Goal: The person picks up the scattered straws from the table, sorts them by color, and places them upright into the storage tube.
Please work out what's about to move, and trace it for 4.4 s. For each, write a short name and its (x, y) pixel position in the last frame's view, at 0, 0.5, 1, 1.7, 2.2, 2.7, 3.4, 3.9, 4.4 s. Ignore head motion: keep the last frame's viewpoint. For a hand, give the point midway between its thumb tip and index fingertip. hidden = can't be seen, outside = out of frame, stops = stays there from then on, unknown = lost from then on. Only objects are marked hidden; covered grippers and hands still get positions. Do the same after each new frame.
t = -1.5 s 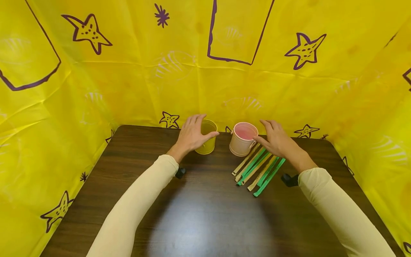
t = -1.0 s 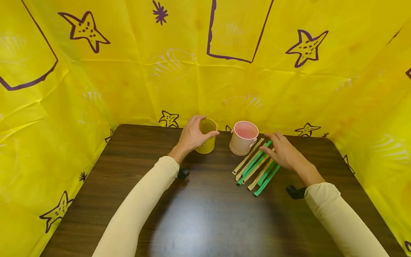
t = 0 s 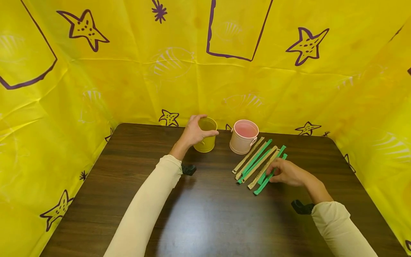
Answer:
green wrapped straw: (271, 175) (273, 176) (274, 173) (271, 161) (267, 139) (268, 113) (229, 110) (219, 115) (214, 127)
right hand: (268, 180) (267, 182) (266, 178) (265, 161) (267, 139) (269, 109) (229, 105) (218, 110) (219, 113)

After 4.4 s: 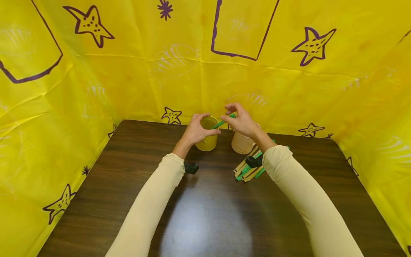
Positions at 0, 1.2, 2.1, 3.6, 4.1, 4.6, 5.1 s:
green wrapped straw: (266, 168) (266, 168) (273, 163) (274, 157) (265, 131) (252, 102) (233, 104)
right hand: (222, 112) (257, 158) (262, 174) (258, 145) (268, 116) (265, 85) (242, 91)

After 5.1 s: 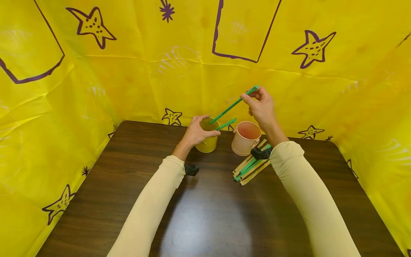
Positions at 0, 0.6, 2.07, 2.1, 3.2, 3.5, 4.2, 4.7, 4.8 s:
green wrapped straw: (234, 105) (226, 115) (222, 124) stops
right hand: (243, 93) (233, 102) (252, 157) (252, 158) (250, 168) (249, 169) (247, 170) (244, 161) (244, 159)

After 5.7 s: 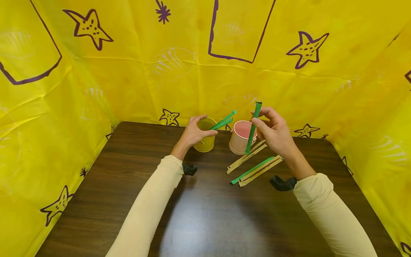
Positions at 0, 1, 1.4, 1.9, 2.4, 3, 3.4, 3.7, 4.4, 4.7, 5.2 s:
green wrapped straw: (253, 128) (224, 107) (219, 115) (216, 125) stops
green wrapped straw: (252, 170) (252, 170) (252, 170) (252, 170) (252, 170) (252, 170) (250, 171) (251, 171) (249, 170) (247, 164) (251, 150)
right hand: (251, 117) (230, 96) (224, 106) (228, 106) (240, 119) (246, 164) (244, 174) (243, 176) (240, 174) (239, 167) (241, 146)

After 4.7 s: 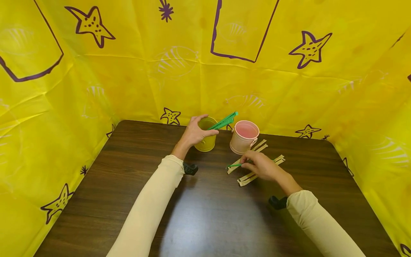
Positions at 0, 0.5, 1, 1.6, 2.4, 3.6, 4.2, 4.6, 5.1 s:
green wrapped straw: (250, 163) (253, 150) (255, 127) (251, 105) (225, 120) (220, 124) stops
left hand: (211, 122) (211, 122) (211, 123) (211, 123) (211, 122) (210, 122) (230, 133) (251, 140) (253, 130)
right hand: (240, 166) (243, 146) (258, 119) (257, 98) (227, 114) (252, 124) (255, 165) (252, 176) (251, 178)

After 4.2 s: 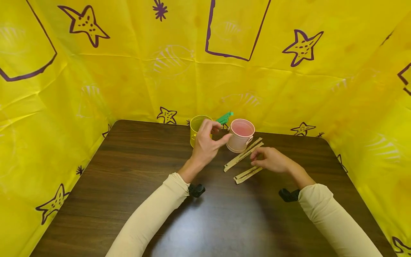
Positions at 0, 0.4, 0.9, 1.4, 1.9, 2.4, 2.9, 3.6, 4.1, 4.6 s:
tan paper-wrapped straw: (256, 167) (256, 166) (258, 166) (258, 166) (255, 166) (257, 163) (272, 146) (290, 113) (263, 117) (255, 124)
left hand: (225, 131) (246, 137) (248, 128) (246, 125) stops
right hand: (250, 163) (248, 173) (247, 175) (245, 175) (244, 175) (248, 170) (268, 145) (299, 104) (266, 110) (258, 114)

